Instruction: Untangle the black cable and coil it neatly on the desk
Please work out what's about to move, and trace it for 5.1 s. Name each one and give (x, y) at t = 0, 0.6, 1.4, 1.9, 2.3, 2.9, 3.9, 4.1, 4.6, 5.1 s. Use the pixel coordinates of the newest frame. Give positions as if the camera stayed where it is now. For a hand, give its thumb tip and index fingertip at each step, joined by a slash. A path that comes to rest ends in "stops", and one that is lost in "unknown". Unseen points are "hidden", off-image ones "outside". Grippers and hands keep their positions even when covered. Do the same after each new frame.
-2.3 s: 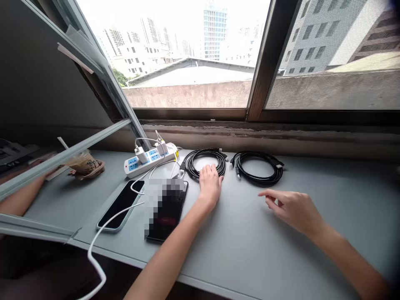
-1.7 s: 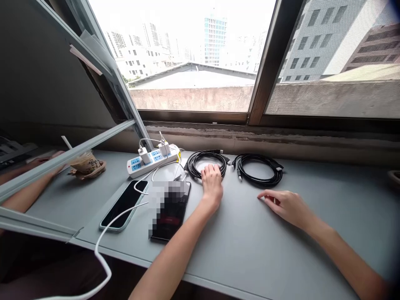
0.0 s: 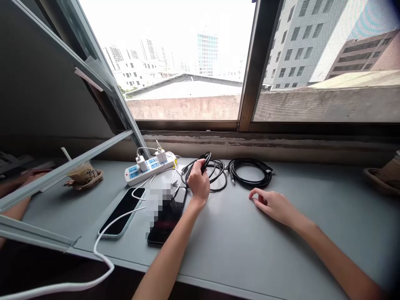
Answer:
black cable: (204, 172) (213, 183) (215, 185) (216, 182) (218, 184) (217, 181) (216, 178) (216, 185) (218, 178) (216, 178)
left hand: (202, 169)/(205, 162) (237, 197)/(231, 206) (199, 162)/(204, 168) (202, 168)/(196, 163) (198, 163)/(197, 162) (199, 160)/(199, 161) unknown
right hand: (256, 199)/(252, 201) (229, 157)/(230, 161) (220, 170)/(217, 167) (221, 164)/(216, 160) (222, 165)/(219, 161) (217, 168)/(226, 154) (221, 159)/(225, 159) (220, 163)/(222, 159) (201, 203)/(210, 195) (219, 164)/(212, 165)

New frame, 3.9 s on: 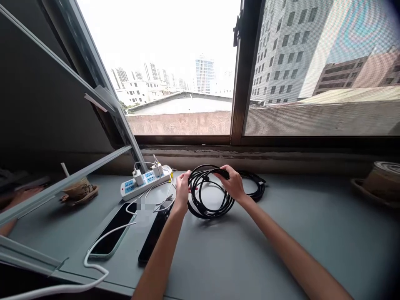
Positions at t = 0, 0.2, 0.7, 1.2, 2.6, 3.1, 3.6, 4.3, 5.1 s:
black cable: (211, 191) (211, 198) (212, 191) (210, 190) hidden hidden (368, 170) (326, 173) (263, 162)
small coiled black cable: hidden hidden hidden hidden (204, 196) (199, 189) (201, 186) (198, 183) (198, 183)
right hand: (215, 172)/(219, 172) (214, 176)/(216, 171) (195, 217)/(204, 209) (212, 177)/(206, 178) unknown

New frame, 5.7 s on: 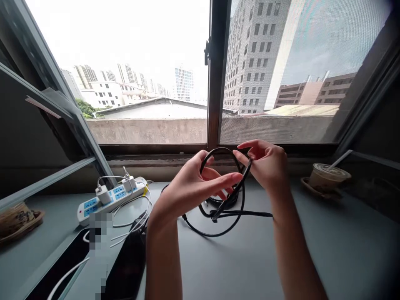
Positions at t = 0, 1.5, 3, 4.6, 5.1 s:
black cable: (220, 196) (205, 169) (258, 180) (248, 206) (235, 201)
left hand: (243, 178)/(223, 165) (199, 138)/(188, 155) (229, 211)/(225, 205) (240, 181)/(234, 182) (226, 151)/(223, 160)
right hand: (236, 152)/(238, 150) (249, 185)/(243, 182) (280, 136)/(274, 143) (270, 159)/(258, 160) (222, 171)/(221, 176)

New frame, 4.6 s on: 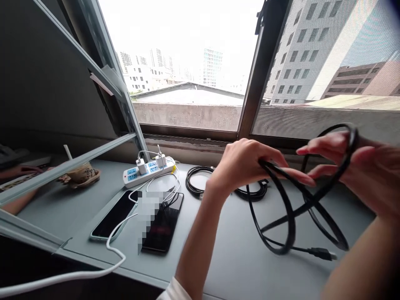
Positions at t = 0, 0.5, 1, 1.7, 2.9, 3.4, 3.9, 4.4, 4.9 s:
black cable: (299, 200) (282, 191) (259, 160) (279, 174) (367, 184) (359, 158) (355, 164) (323, 168) (318, 165)
left hand: (293, 171)/(283, 172) (280, 135)/(269, 146) unknown
right hand: (353, 149)/(321, 150) (271, 158)/(264, 164) (285, 140)/(276, 150) outside unknown

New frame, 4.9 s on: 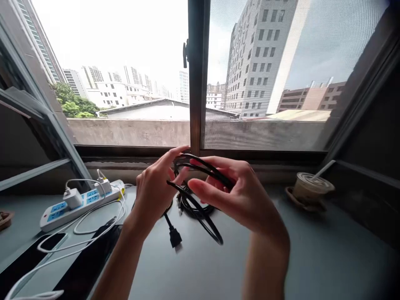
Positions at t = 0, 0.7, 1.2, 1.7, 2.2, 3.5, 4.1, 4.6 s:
black cable: (200, 190) (168, 195) (203, 170) (209, 178) (195, 177) (194, 158) (171, 153) (170, 170)
left hand: (187, 170)/(187, 148) (159, 154)/(162, 171) (175, 156)/(182, 176) (170, 155)/(177, 181) (163, 153)/(160, 182) unknown
right hand: (189, 186)/(187, 174) (168, 195)/(167, 183) (198, 168)/(207, 160) (208, 171)/(217, 145) (201, 155)/(201, 152) (238, 152)/(227, 151) (201, 142)/(209, 132) (189, 154)/(188, 142)

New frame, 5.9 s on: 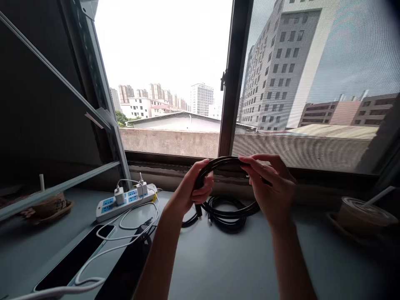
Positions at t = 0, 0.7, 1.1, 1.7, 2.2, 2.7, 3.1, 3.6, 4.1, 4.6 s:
black cable: (228, 185) (214, 180) (216, 184) (212, 180) (218, 181) (214, 181) (222, 180) (228, 189) (229, 208) (231, 210)
left hand: (210, 161)/(206, 183) (210, 159)/(190, 180) (188, 152)/(182, 179) (191, 151)/(180, 175) (194, 150)/(186, 174) (223, 180)/(198, 180) (227, 179)/(210, 183) (213, 188)/(213, 200) (217, 202)/(213, 203) (216, 206)/(213, 200)
right hand: (247, 168)/(241, 157) (227, 170)/(229, 169) (227, 181)/(235, 201) (239, 170)/(241, 154) (236, 169)/(234, 156) (230, 166)/(230, 160) (234, 169)/(231, 165) (241, 187)/(239, 187) (239, 203)/(241, 200) (242, 202)/(245, 202)

